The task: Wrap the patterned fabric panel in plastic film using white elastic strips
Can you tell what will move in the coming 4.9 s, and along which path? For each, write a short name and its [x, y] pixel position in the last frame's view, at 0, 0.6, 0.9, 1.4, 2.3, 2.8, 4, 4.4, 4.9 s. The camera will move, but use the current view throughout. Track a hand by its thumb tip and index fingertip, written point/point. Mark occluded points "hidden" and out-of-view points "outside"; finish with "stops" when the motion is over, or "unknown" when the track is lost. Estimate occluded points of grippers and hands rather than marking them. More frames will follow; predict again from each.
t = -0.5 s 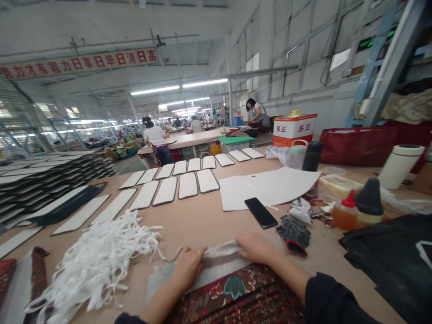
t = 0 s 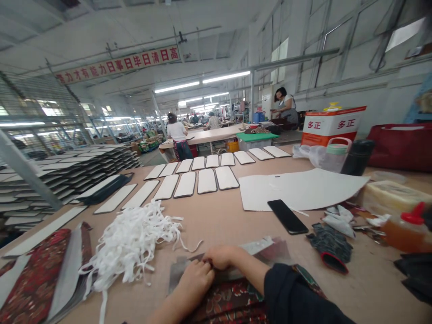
white elastic strip: [189, 250] [182, 245] [187, 235] [230, 220] [213, 247] [216, 254] [218, 252] stops
red floral fabric panel with white backing: [233, 277] [223, 277] stops
left hand: [213, 275]/[213, 277] [202, 273]/[199, 272] [171, 238]/[174, 227] [203, 231]/[206, 229] [199, 231]/[202, 231] unknown
right hand: [217, 267]/[203, 266] [193, 249]/[192, 250] [201, 240]/[201, 242] [235, 220]/[239, 219] [218, 255]/[221, 258] [250, 248]/[252, 254] [252, 243]/[256, 250] stops

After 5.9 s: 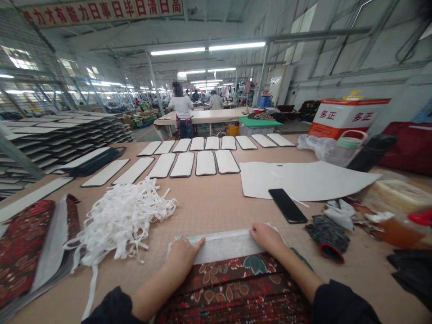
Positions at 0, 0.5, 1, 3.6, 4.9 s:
white elastic strip: [224, 235] [229, 233] stops
red floral fabric panel with white backing: [226, 258] [226, 258] [226, 258] [234, 256] [239, 254]
left hand: [188, 248]/[202, 239] [228, 245]/[231, 238] [225, 243]/[231, 235] [213, 255]/[217, 251] [271, 230]/[270, 231]
right hand: [253, 230]/[255, 235] [254, 229]/[256, 232] [268, 224]/[272, 229] [269, 238]/[260, 238] [275, 227]/[273, 226]

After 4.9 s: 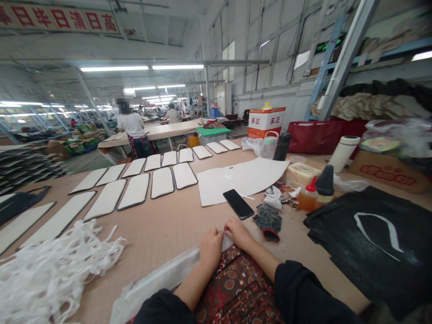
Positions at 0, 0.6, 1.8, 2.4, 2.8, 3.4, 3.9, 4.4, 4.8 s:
white elastic strip: [187, 257] [188, 255] [185, 256] [197, 248] [185, 260] [180, 266] [174, 271] [178, 268] [176, 267]
red floral fabric panel with white backing: [197, 275] [197, 274] [195, 275] [203, 270] [188, 285] [174, 297] [169, 300] [168, 301] [162, 302]
left hand: [223, 237]/[224, 238] [222, 240]/[224, 235] [217, 238]/[218, 239] [195, 259]/[199, 257] [144, 295]/[153, 289] [126, 313]/[131, 307] [114, 320]/[121, 318] [115, 321]/[124, 314] [112, 317]/[111, 322]
right hand: [228, 231]/[226, 231] [227, 229]/[225, 230] [226, 233]/[220, 235] [226, 243]/[220, 245] [226, 244]/[220, 248] [143, 301]/[143, 304] [127, 316]/[125, 313] [147, 292]/[146, 295] [140, 304]/[135, 301]

